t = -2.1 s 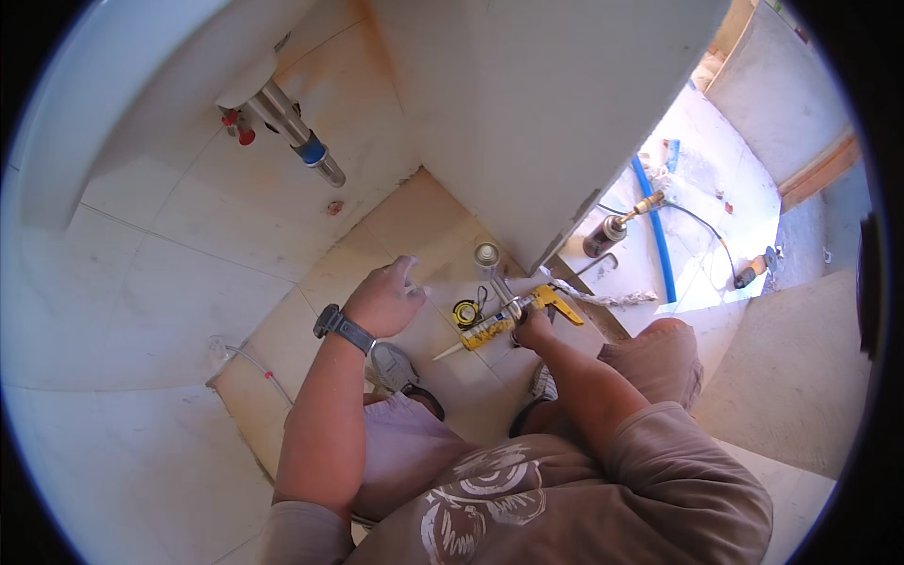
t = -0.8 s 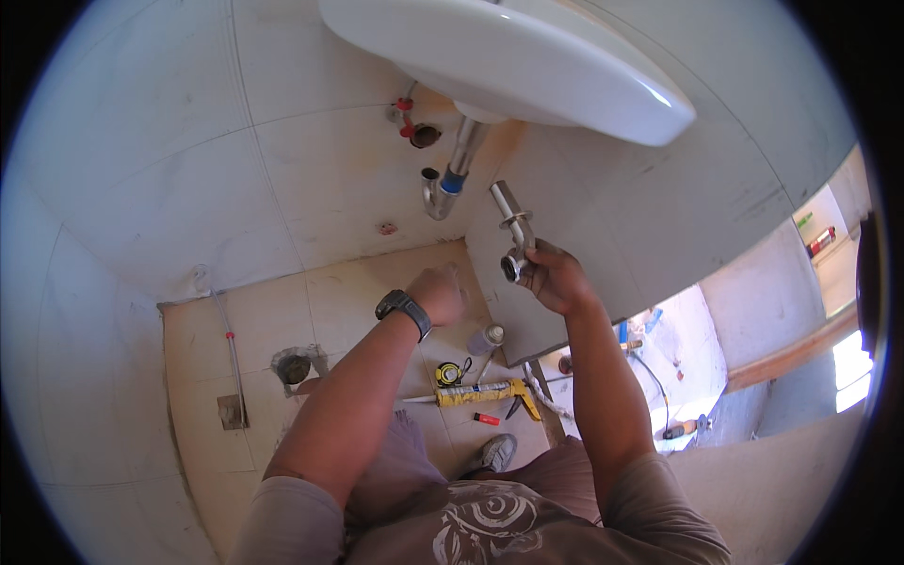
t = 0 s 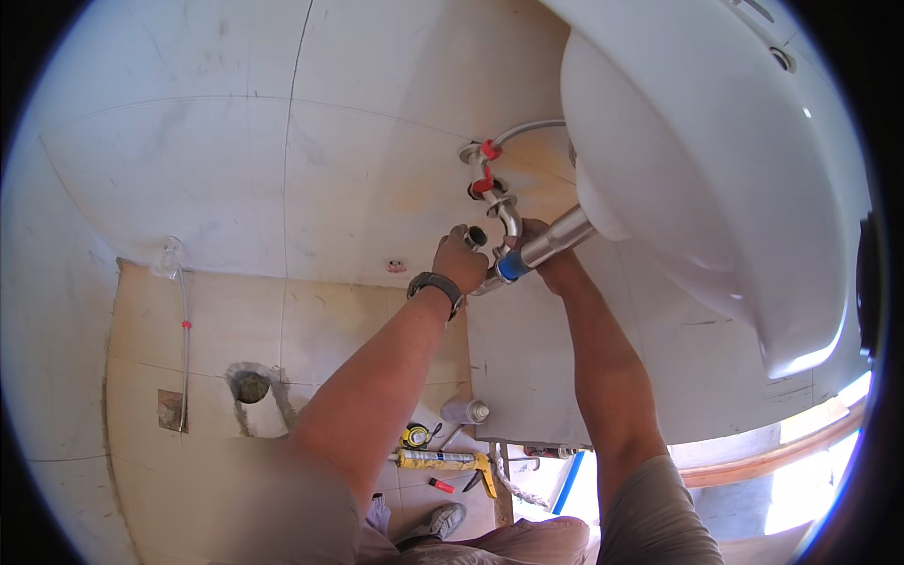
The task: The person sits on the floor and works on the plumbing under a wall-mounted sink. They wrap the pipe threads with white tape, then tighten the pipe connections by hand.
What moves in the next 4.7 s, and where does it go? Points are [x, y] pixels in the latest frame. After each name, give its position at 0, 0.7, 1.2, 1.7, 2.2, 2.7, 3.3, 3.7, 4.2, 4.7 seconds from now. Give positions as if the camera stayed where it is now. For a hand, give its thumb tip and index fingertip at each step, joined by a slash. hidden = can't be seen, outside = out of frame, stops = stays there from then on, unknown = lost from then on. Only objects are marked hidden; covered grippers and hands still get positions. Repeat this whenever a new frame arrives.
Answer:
chrome elbow pipe with flange: [508, 220] [496, 206] stops
left hand: [481, 257]/[461, 228] [491, 247]/[475, 223] [484, 249]/[478, 228] [474, 228]/[482, 225] [472, 229]/[478, 228] [477, 231]/[480, 231] [474, 221]/[482, 234] [474, 220]/[483, 235] [478, 222]/[484, 238] [475, 220]/[487, 244]
right hand: [507, 238]/[506, 232] [486, 218]/[495, 205] [479, 246]/[482, 233] [468, 243]/[490, 231] [474, 243]/[487, 229] [473, 244]/[489, 230] [474, 245]/[491, 232] [474, 242]/[492, 229] [472, 243]/[485, 236] [475, 243]/[482, 233]

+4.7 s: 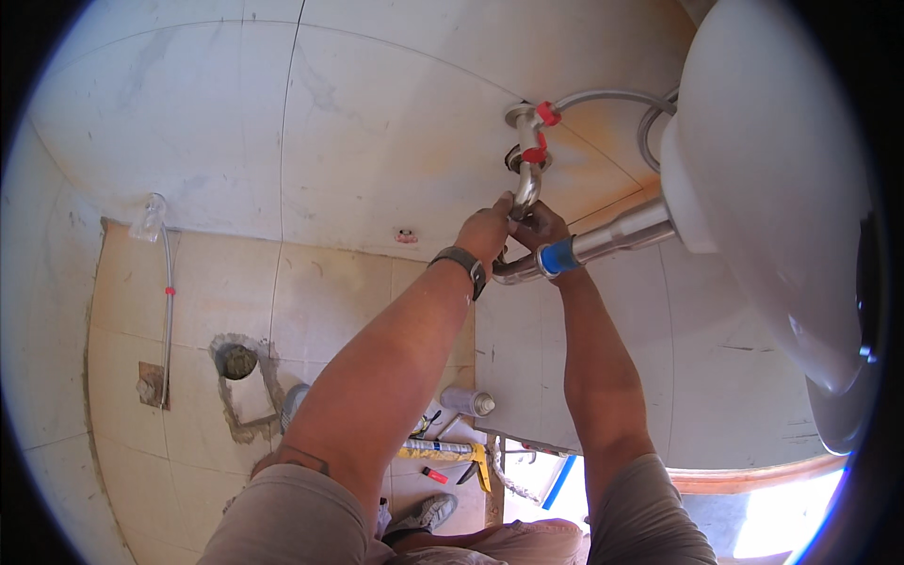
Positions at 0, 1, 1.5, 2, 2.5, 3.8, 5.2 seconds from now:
left hand: [505, 194]/[514, 222] [526, 232]/[507, 214] [534, 231]/[511, 211] [525, 238]/[514, 213] [526, 234]/[514, 217] [534, 226]/[511, 213] [528, 234]/[511, 224]
right hand: [504, 221]/[511, 210] [530, 254]/[541, 242] [521, 260]/[532, 240] [518, 265]/[530, 244] stops

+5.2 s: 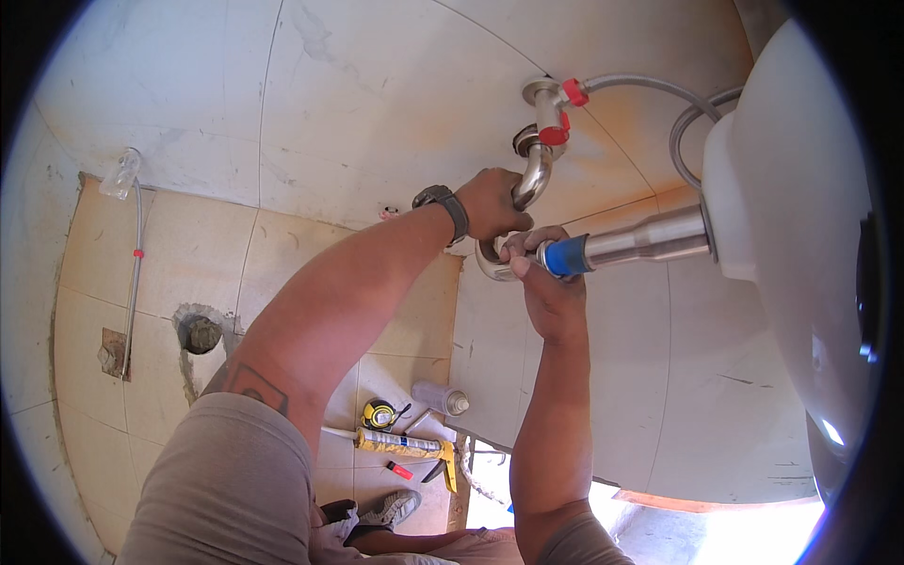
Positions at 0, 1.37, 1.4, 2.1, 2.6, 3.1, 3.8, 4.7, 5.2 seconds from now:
twisted white wrapping strip: [482, 489] [482, 489] [482, 489] [482, 489] [482, 489] [482, 489] [482, 489] [513, 500] outside
left hand: [527, 226]/[510, 214] [516, 235]/[509, 224] [515, 235]/[508, 224] [517, 191]/[506, 137] [532, 200]/[518, 153] [407, 300]/[416, 242] [420, 536]/[434, 479] [423, 549]/[429, 508] outside
right hand: [514, 267]/[529, 241] [517, 252]/[536, 240] [518, 251]/[537, 241] [573, 205]/[569, 179] [562, 176]/[554, 172] [536, 438]/[534, 416] [572, 549]/[564, 545] [521, 516]/[523, 506] outside

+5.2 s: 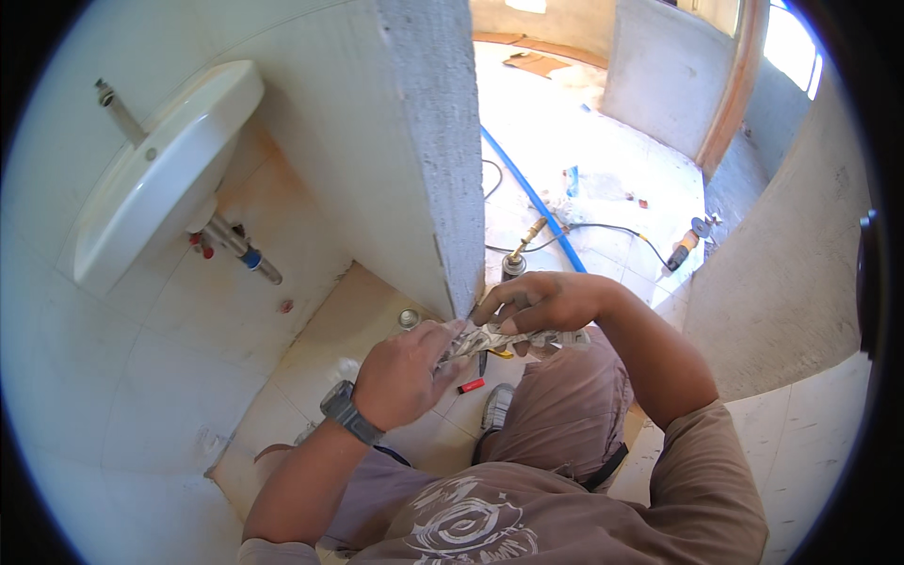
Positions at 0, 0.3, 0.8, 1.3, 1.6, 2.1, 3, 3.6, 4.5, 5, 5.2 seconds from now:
twisted white wrapping strip: [487, 339] [399, 343] [401, 371] [342, 410] [373, 382] [338, 345] [390, 387] [379, 396] [381, 369] [381, 384] [373, 377]
left hand: [458, 368]/[456, 329] [372, 368]/[376, 338] [366, 386]/[378, 352] [373, 370]/[390, 341] [360, 394]/[383, 357] [344, 344]/[352, 338] [384, 399]/[380, 390] [380, 411]/[365, 405] [369, 380]/[372, 345] [364, 374]/[375, 348] [357, 372]/[363, 347]
right hand: [507, 334]/[483, 328] [445, 358]/[431, 323] [421, 378]/[426, 380] [400, 329]/[386, 317] [406, 398]/[415, 376] [403, 327]/[373, 297] [430, 378]/[449, 383] [426, 372]/[456, 382] [391, 355]/[376, 357] [375, 364]/[364, 368] [375, 345]/[361, 359]

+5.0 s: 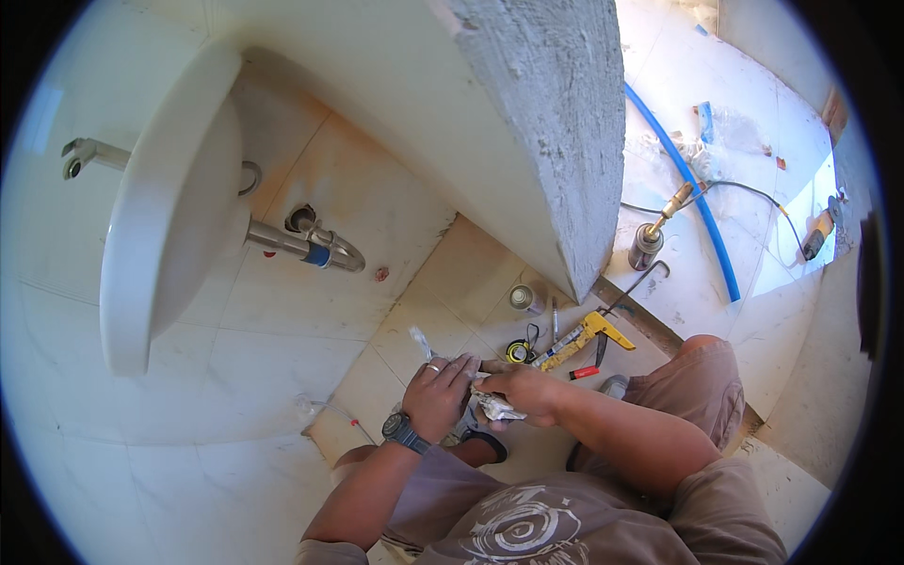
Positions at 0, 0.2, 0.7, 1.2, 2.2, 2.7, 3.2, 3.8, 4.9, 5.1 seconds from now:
twisted white wrapping strip: [480, 393] [474, 378] [430, 345] [409, 358] [352, 183] [338, 191] [335, 192] [335, 190] [321, 199] [322, 197]
left hand: [460, 387]/[475, 359] [453, 380]/[461, 351] [431, 340]/[445, 343] [396, 349]/[398, 347] [344, 217]/[351, 214] [321, 222]/[332, 215] [312, 228]/[317, 224] [320, 217]/[331, 220] [313, 230]/[313, 235] [312, 224]/[319, 226]
right hand: [472, 383]/[461, 379] [475, 356]/[458, 365] [475, 373]/[474, 356] [446, 386]/[446, 356] [365, 168]/[350, 166] [353, 174]/[340, 176] [349, 183]/[337, 176] [339, 189]/[339, 179] [328, 200]/[326, 194] [324, 196]/[323, 188]

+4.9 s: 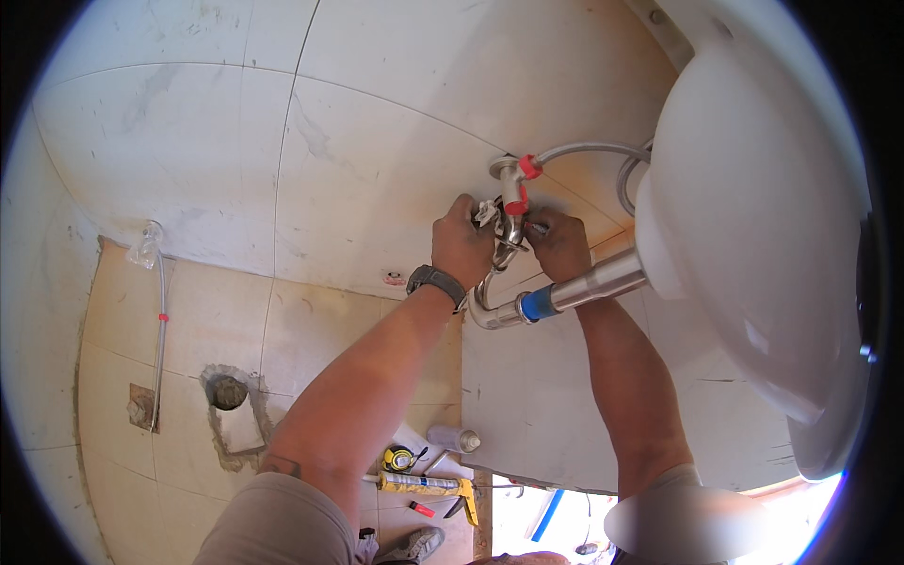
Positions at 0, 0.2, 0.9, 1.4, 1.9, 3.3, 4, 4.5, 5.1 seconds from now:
twisted white wrapping strip: [534, 227] [530, 223] [538, 226] [540, 221] [545, 215] [537, 252] [603, 532] outside [574, 563]
left hand: [490, 219]/[477, 216] [492, 212]/[478, 213] [514, 219]/[504, 223] [501, 214]/[489, 226] [504, 217]/[491, 220] [480, 230]/[464, 220] [545, 559]/[578, 541] outside outside/[511, 561]
right hand: [526, 230]/[528, 223] [527, 222]/[535, 217] [533, 243]/[541, 244] [533, 227]/[536, 215] [539, 225]/[538, 218] [541, 260]/[542, 255] [543, 527]/[547, 511] outside outside

